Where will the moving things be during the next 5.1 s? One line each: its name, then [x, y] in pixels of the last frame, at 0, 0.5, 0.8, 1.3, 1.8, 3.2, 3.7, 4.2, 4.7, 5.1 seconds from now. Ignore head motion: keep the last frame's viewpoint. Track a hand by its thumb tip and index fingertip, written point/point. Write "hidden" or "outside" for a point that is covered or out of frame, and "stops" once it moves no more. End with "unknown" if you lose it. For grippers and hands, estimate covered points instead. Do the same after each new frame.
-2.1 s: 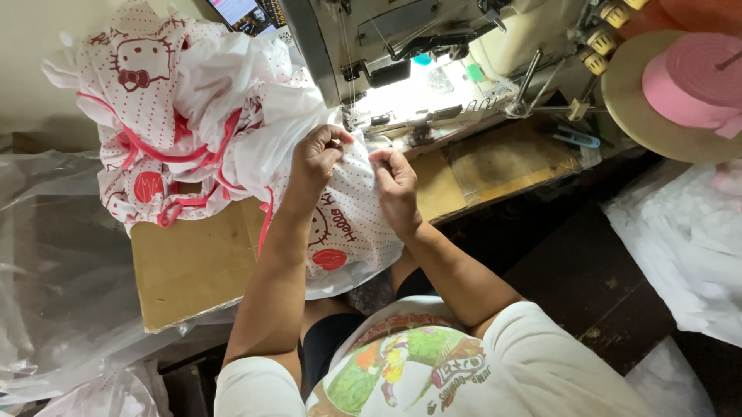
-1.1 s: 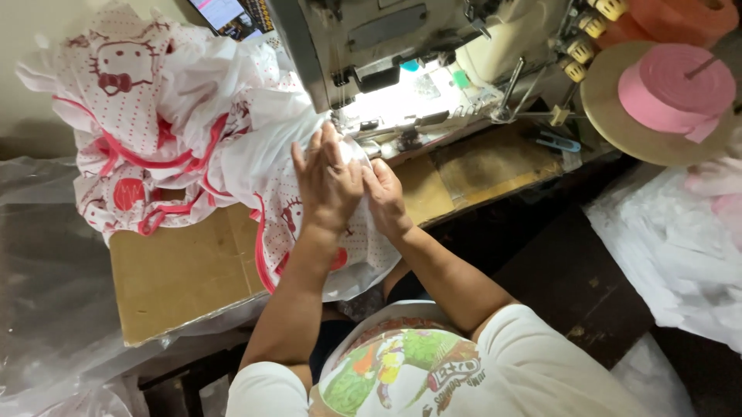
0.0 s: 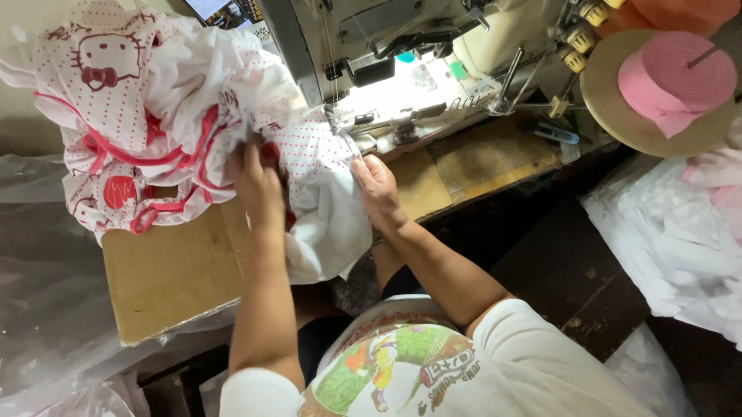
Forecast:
white Hello Kitty shirt with pink trim: [311, 185] [306, 194] [306, 196] [315, 199] [315, 193] [317, 192] [315, 176] [312, 178] [290, 162] [268, 139]
left hand: [270, 161]/[260, 139] [317, 277]/[332, 250] [330, 279]/[343, 251] [326, 273]/[335, 247] [311, 236]/[312, 201] [295, 112]/[301, 93] [319, 160]/[300, 149] [299, 222]/[303, 203] [341, 184]/[338, 163] [328, 162]/[330, 144]
right hand: [357, 162]/[358, 176] [371, 200]/[374, 181] [366, 184]/[373, 171] [366, 192]/[364, 199] [354, 161]/[356, 171] [360, 195]/[377, 209] [365, 189]/[368, 204] [359, 181]/[360, 192] [354, 164]/[355, 180] [354, 179]/[351, 193]

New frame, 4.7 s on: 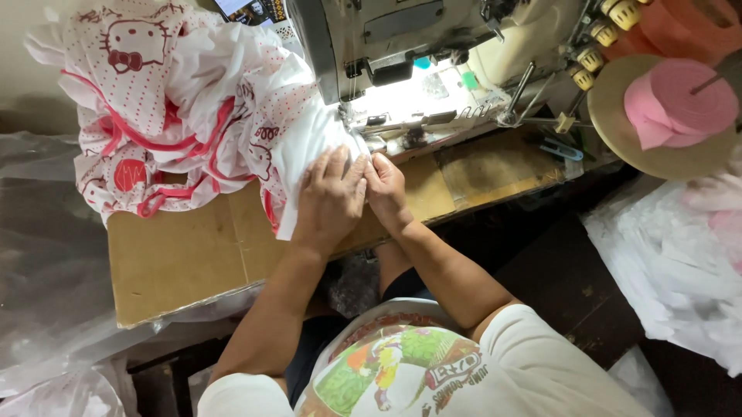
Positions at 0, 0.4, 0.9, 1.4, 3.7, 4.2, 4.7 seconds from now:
white Hello Kitty shirt with pink trim: [304, 151] [276, 126] [124, 233] stops
crumpled heap of Hello Kitty shirts: [156, 107] [156, 107] [160, 117] [77, 213] [68, 323] stops
flat stack of pink-trimmed white shirts: [70, 404] [70, 404] [70, 404] [70, 404] [70, 404] [70, 404] outside
left hand: [353, 174]/[353, 153] [342, 153]/[345, 135] [187, 142]/[164, 130] [128, 256]/[108, 251] [166, 357]/[126, 358] outside outside
right hand: [366, 158]/[366, 174] [366, 172]/[361, 185] [325, 204]/[324, 205] [97, 213]/[99, 166] [446, 242]/[443, 242] [383, 255]/[378, 256] [370, 255]/[367, 255]

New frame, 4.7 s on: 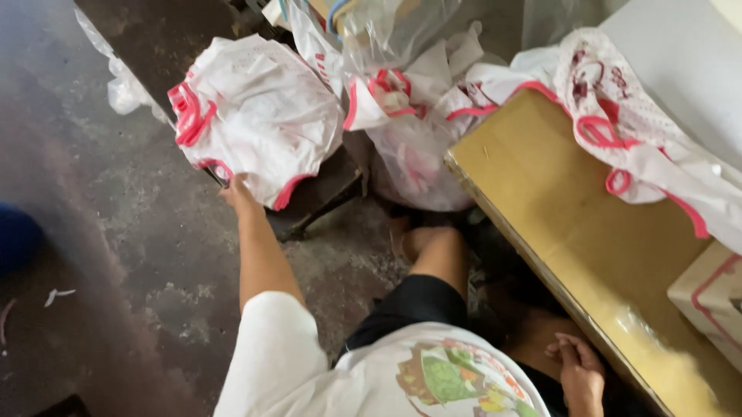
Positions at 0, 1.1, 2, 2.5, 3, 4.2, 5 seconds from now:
flat stack of pink-trimmed white shirts: [257, 116] [309, 162] [541, 164] [543, 155] [539, 136] stops
left hand: [239, 172]/[221, 183] [298, 181]/[297, 154] [428, 82]/[430, 84] [550, 251]/[584, 237] [541, 262]/[557, 261] [586, 331]/[604, 323] outside
right hand: [566, 337]/[561, 332] [317, 171]/[309, 168] [663, 172]/[644, 137] [598, 191]/[615, 170] [642, 292]/[640, 284] outside outside

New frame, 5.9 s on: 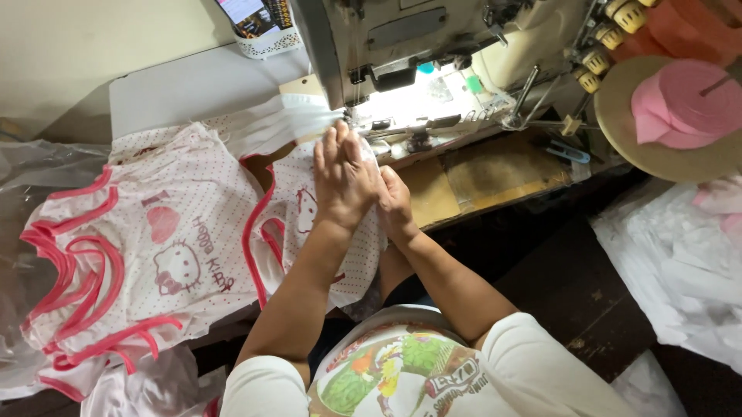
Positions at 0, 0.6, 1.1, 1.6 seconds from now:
white Hello Kitty shirt with pink trim: [313, 226] [332, 207] [316, 180] [318, 179]
left hand: [369, 158]/[351, 131] [335, 135]/[329, 110] [344, 228]/[345, 215] [336, 223]/[344, 201]

